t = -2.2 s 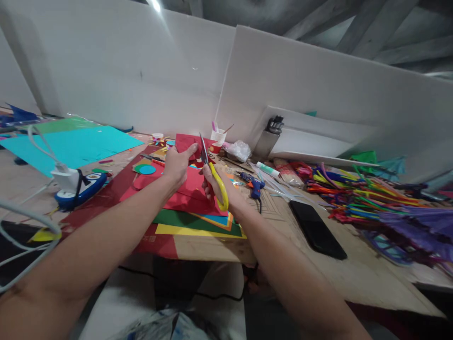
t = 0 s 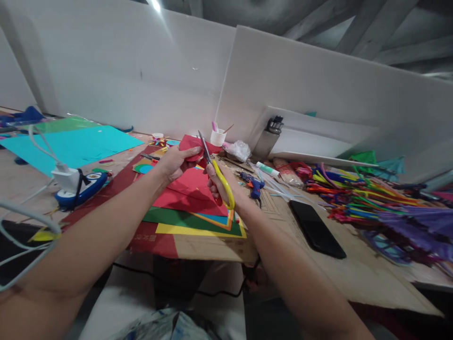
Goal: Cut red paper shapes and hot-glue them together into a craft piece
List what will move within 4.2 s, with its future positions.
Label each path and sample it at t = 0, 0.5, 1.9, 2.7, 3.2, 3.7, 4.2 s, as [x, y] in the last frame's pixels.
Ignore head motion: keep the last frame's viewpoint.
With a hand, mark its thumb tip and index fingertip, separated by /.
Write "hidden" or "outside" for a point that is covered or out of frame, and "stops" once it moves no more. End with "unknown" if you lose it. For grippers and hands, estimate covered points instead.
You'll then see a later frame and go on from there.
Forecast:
left hand: [205, 149]/[199, 149] [206, 151]/[200, 151] [202, 159]/[195, 158] [202, 145]/[196, 147] [208, 149]/[201, 151] [208, 148]/[201, 151] [208, 152]/[201, 153]

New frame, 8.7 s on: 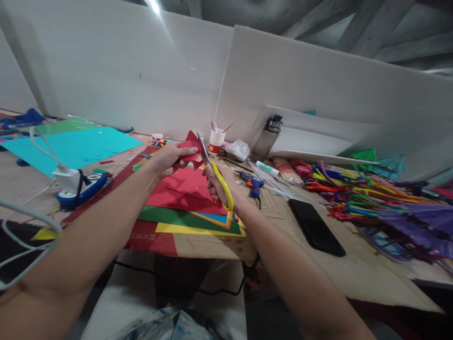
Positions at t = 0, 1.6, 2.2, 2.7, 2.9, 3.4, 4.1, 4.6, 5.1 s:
yellow-handled scissors: [214, 172] hidden [214, 172] [213, 173] [214, 174] [217, 173] [210, 181] [211, 186] [211, 186]
red paper circle cutout: [189, 150] [192, 154] [190, 154] [188, 156] [191, 157] [186, 157] [179, 146] [202, 160] [187, 148]
red paper offcut: hidden hidden hidden hidden hidden [202, 155] [193, 140] [222, 157] hidden
left hand: [203, 150]/[193, 151] [203, 152]/[201, 152] [203, 154]/[195, 155] [201, 153]/[193, 154] [201, 155]/[197, 158] [196, 153]/[196, 153] [184, 145]/[182, 142] [206, 157]/[207, 153] [186, 151]/[192, 145]

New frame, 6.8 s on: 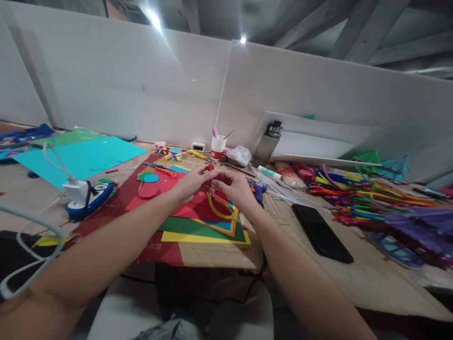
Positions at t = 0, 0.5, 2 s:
red paper circle cutout: [211, 169] [212, 168] [215, 179]
left hand: [221, 169]/[220, 172] [221, 171]/[220, 167] [218, 190]/[224, 167]
right hand: [211, 182]/[207, 178] [212, 178]/[208, 175] [222, 177]/[218, 175]

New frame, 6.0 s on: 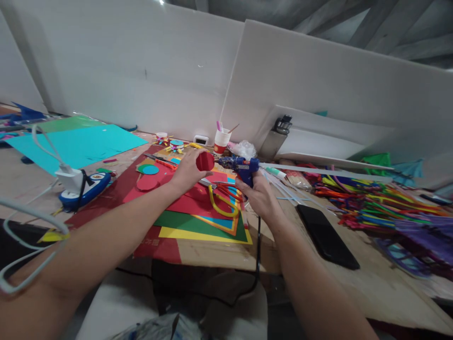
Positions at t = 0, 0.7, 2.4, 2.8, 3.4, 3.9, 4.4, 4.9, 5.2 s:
red paper circle cutout: [205, 161] [205, 162] [216, 173] [216, 172] [220, 178] [220, 178] [223, 181] [220, 182] [215, 177]
blue hot glue gun: [243, 168] [244, 169] [261, 181] [266, 187] stops
left hand: [211, 172]/[208, 152] [212, 173]/[209, 152] [227, 185]/[218, 166] [226, 184]/[217, 164] [219, 187]/[220, 170] [225, 191]/[222, 171] [227, 177]/[225, 175] [230, 176]/[224, 180] [219, 170]/[213, 171]
right hand: [235, 177]/[232, 169] [236, 177]/[235, 166] [257, 181]/[264, 187] [254, 164]/[249, 172] [225, 175]/[226, 181] [233, 166]/[229, 180] [226, 179]/[229, 184] [223, 179]/[230, 185] [226, 174]/[226, 176]

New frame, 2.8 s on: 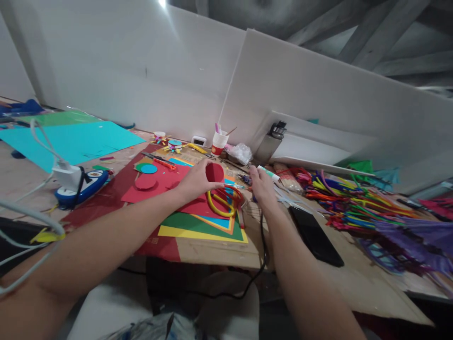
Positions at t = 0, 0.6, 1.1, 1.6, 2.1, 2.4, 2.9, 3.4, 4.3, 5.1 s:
red paper circle cutout: [214, 173] [218, 179] [219, 179] [222, 181] [219, 182] [213, 178] [224, 175] [227, 175] [225, 174] [227, 178]
left hand: [224, 184]/[216, 165] [217, 188]/[219, 171] [223, 191]/[220, 172] [225, 178]/[223, 176] [229, 177]/[222, 180] [218, 171]/[213, 171] [224, 162]/[224, 177] [227, 180]/[222, 167] [228, 190]/[229, 164] [228, 195]/[233, 169]
right hand: [251, 166]/[246, 174] [223, 176]/[224, 182] [232, 168]/[227, 181] [225, 180]/[227, 184] [222, 179]/[228, 186] [225, 174]/[225, 176] [228, 177]/[229, 180] [229, 175]/[228, 181] [225, 178]/[227, 179] [226, 175]/[227, 176]

